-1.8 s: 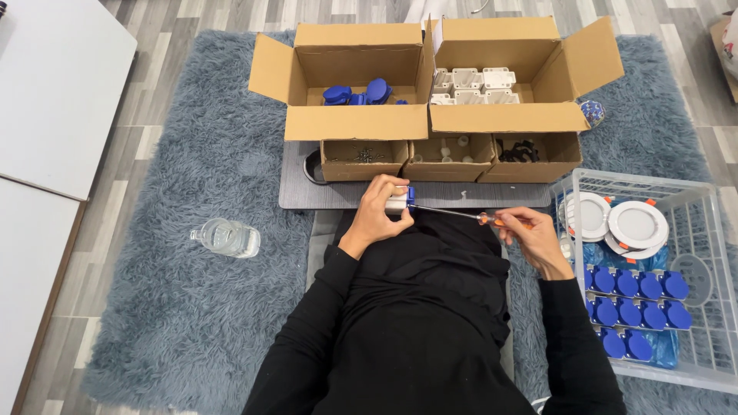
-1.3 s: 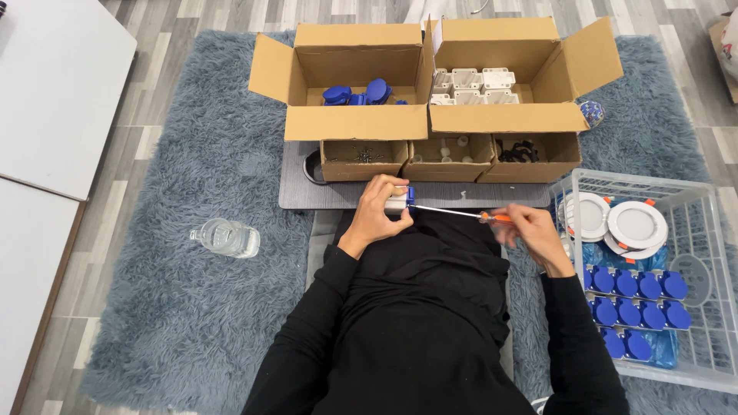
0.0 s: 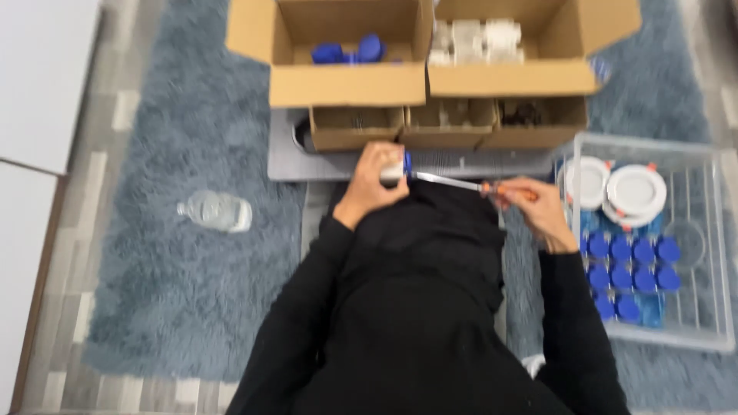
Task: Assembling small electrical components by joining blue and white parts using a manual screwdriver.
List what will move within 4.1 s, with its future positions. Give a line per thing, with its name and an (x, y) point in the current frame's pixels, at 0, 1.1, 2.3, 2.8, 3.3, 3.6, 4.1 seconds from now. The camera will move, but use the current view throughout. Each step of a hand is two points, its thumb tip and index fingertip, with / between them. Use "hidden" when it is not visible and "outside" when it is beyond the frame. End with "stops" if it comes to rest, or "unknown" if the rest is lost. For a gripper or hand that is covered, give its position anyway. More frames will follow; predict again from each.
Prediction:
left hand: (405, 176)/(403, 159) (399, 144)/(401, 143) (404, 185)/(412, 171) (412, 183)/(412, 176) stops
right hand: (504, 192)/(501, 185) (521, 192)/(517, 182) (533, 187)/(525, 181) (525, 188)/(517, 182) (526, 188)/(519, 183) (526, 187)/(519, 182) (519, 183)/(509, 182)

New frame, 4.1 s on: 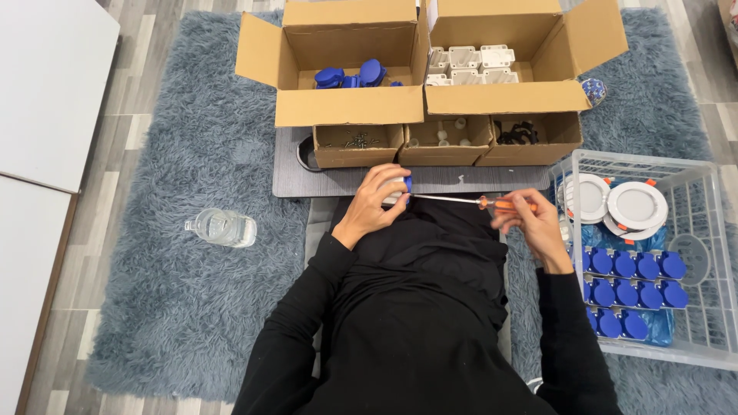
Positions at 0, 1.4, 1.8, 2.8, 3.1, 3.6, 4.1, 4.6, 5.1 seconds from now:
right hand: (516, 195)/(506, 194) (501, 203)/(495, 196) (502, 211)/(502, 202) (505, 204)/(507, 193) (509, 189)/(499, 189) (502, 195)/(496, 191) (498, 193)/(491, 196) (499, 202)/(498, 194) (502, 207)/(504, 196)

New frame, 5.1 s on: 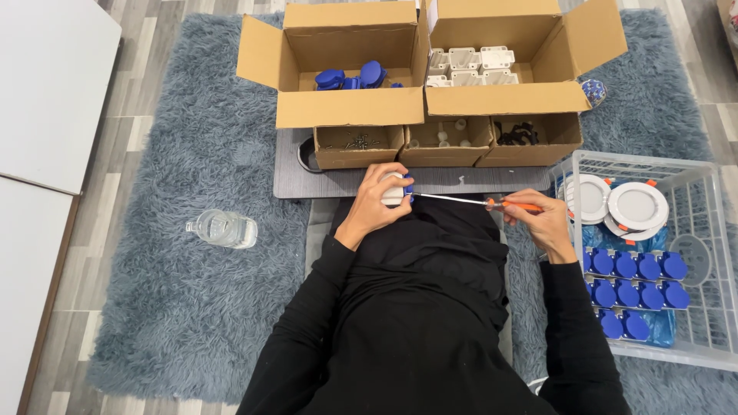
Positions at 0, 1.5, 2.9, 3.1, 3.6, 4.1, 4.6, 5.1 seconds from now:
orange-handled screwdriver: (482, 203) (495, 191) (483, 201) stops
left hand: (409, 197)/(414, 181) (411, 198)/(402, 164) (412, 195)/(411, 187) stops
right hand: (504, 207)/(506, 196) (528, 205)/(527, 189) (526, 199)/(518, 191) (524, 199)/(516, 192) (521, 203)/(513, 195) (509, 208)/(510, 197) (508, 204)/(508, 193) (510, 201)/(506, 197)

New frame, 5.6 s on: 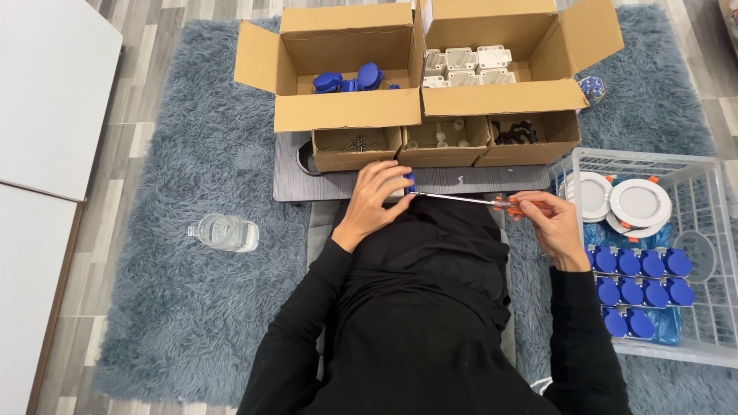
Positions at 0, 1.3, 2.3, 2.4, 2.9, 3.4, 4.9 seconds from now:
left hand: (413, 193)/(415, 181) (404, 181)/(388, 194) (418, 202)/(412, 188) stops
right hand: (524, 201)/(519, 198) (534, 199)/(524, 195) (535, 194)/(525, 189) (535, 195)/(525, 190) (530, 195)/(522, 191) (518, 198)/(508, 195) (507, 202)/(505, 197)

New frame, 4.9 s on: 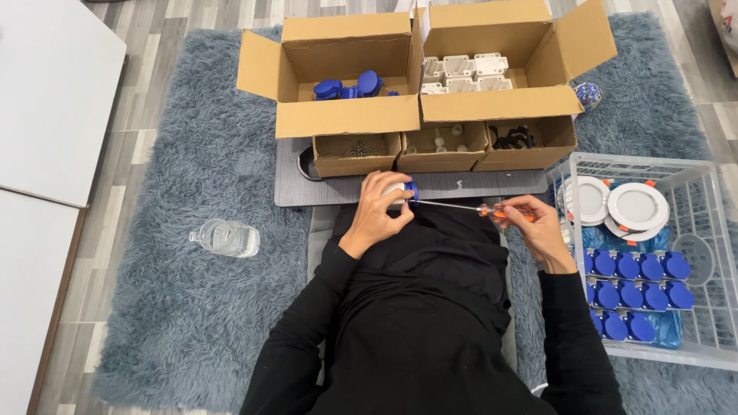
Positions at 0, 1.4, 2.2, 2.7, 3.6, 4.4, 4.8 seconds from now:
orange-handled screwdriver: (476, 209) (483, 207) (485, 207) (492, 209) (444, 234) (435, 246) (431, 247)
left hand: (406, 203)/(413, 194) (411, 201)/(413, 197) (412, 202)/(415, 198) (419, 201)/(423, 198) (403, 186)/(407, 172) (408, 213)/(418, 181) (404, 209)/(408, 184)
right hand: (506, 207)/(504, 201) (511, 210)/(512, 205) (518, 200)/(510, 197) (528, 203)/(518, 201) (469, 230)/(463, 225) (453, 252)/(448, 237) (452, 255)/(447, 243)

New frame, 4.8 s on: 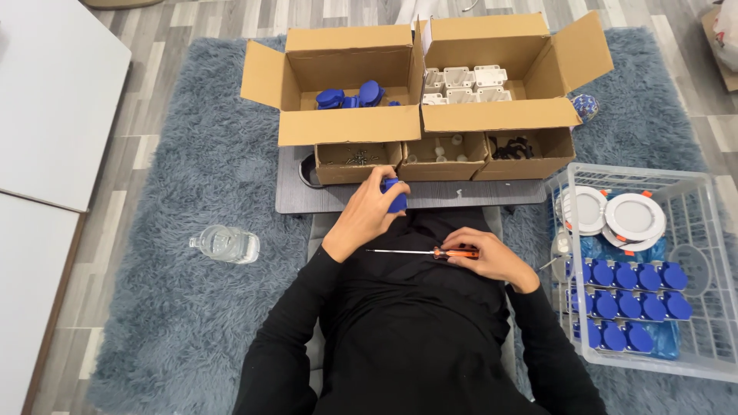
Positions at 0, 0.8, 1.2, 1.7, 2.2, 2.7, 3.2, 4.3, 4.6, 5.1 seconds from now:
orange-handled screwdriver: (430, 252) (428, 252) (428, 252) (428, 252) (428, 252) (428, 252) (424, 257) (463, 300) (462, 285) (444, 267)
blue socket cover: (395, 196) (419, 236) (420, 237) (410, 230) (385, 297) (411, 375) (423, 373) (345, 206) (362, 215) (385, 225)
black rubber gasket: hidden hidden (435, 235) (449, 221) (551, 151) hidden hidden hidden hidden hidden
left hand: (402, 215)/(407, 189) (437, 259)/(427, 235) (438, 263)/(427, 239) (426, 246)/(416, 231) (391, 312)/(395, 313) (419, 411)/(427, 414) (445, 399)/(448, 397) (352, 208)/(348, 184) (357, 208)/(368, 191) (370, 214)/(394, 206)
right hand: (450, 261)/(445, 249) (447, 226)/(441, 215) (440, 224)/(431, 223) (469, 201)/(462, 207) (568, 145)/(553, 146) (474, 232)/(464, 225) (443, 254)/(444, 246) (478, 266)/(472, 252) (479, 255)/(477, 239) (482, 256)/(481, 242)

